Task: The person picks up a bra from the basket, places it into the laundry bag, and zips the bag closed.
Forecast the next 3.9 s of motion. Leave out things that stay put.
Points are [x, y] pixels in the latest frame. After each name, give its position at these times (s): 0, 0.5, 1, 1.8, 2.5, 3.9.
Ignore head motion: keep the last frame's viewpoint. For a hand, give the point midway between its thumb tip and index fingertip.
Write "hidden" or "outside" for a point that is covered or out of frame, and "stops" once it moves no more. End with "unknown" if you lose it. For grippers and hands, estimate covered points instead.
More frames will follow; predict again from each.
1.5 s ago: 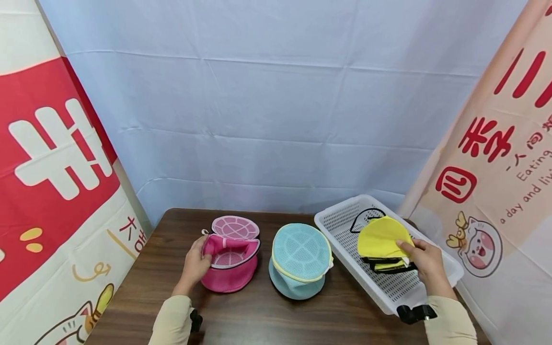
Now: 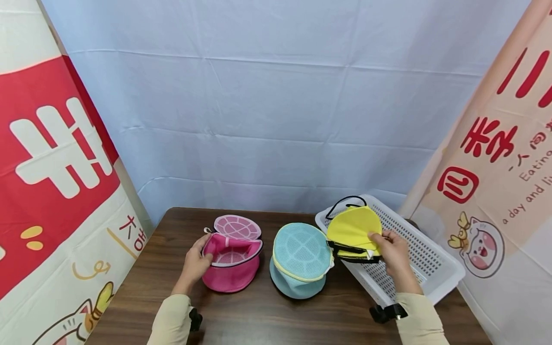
yellow bra with black straps: [354, 234] [342, 236] [330, 234] [310, 234] [291, 233] [253, 236]
right hand: [378, 234] [366, 236] [355, 233] [334, 235] [315, 233] [275, 234]

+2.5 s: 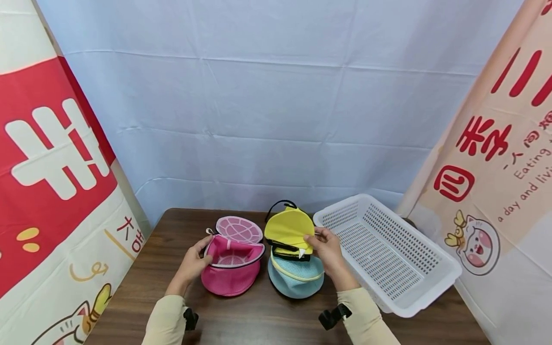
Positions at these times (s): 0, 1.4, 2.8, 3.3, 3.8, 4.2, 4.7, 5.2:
yellow bra with black straps: [289, 233] [251, 236] [232, 249] stops
right hand: [313, 233] [273, 234] [255, 242] [253, 242] [252, 243] [244, 248] stops

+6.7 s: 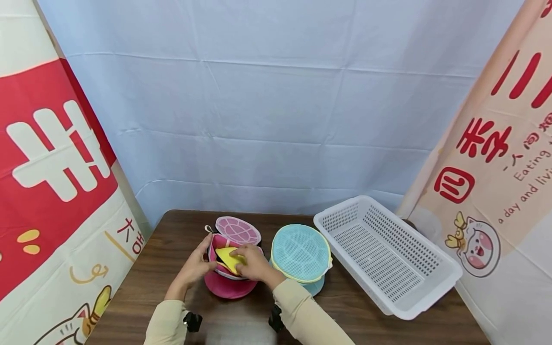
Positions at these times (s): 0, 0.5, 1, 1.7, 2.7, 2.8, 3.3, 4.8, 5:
left hand: [222, 248] [224, 249] [223, 245] [220, 244] [215, 245] [214, 246] [213, 247] [209, 249] [208, 250]
right hand: [240, 260] [234, 266] [239, 266] [244, 268] [246, 245] [246, 243] [250, 244] [254, 238] [254, 237]

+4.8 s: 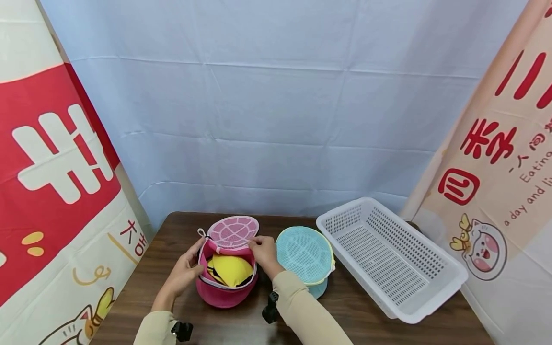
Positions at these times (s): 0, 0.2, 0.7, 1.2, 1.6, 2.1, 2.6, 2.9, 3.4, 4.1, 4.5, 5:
pink mesh laundry bag: [228, 282] [228, 282] [231, 282] [234, 281] [235, 278] [235, 276] [236, 275] stops
right hand: [257, 240] [257, 239] [263, 230] [262, 229] [265, 225] [270, 224] [270, 223] [272, 224] [269, 224] [269, 225] [269, 226] [272, 230]

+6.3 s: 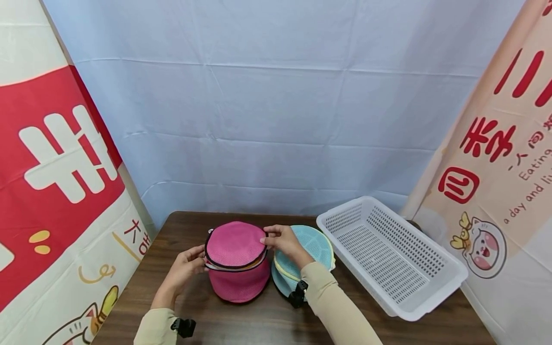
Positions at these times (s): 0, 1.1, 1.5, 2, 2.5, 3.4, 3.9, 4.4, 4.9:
left hand: [213, 252] [215, 253] [216, 255] [215, 255] [215, 254] [215, 256] [213, 256] [217, 241] [239, 226]

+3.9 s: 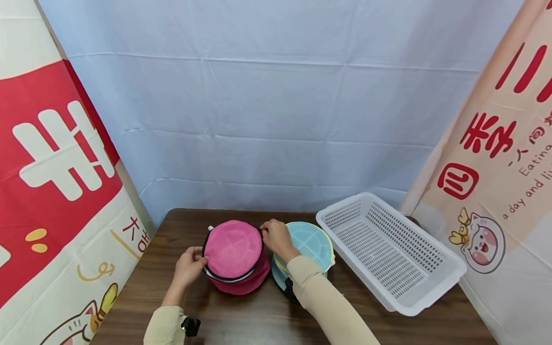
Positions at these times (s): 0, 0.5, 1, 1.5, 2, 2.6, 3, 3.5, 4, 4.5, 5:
left hand: [212, 254] [216, 239] [238, 223] [257, 225] [254, 230] [247, 228] [246, 228] [241, 227] [240, 226] [235, 226] [223, 225]

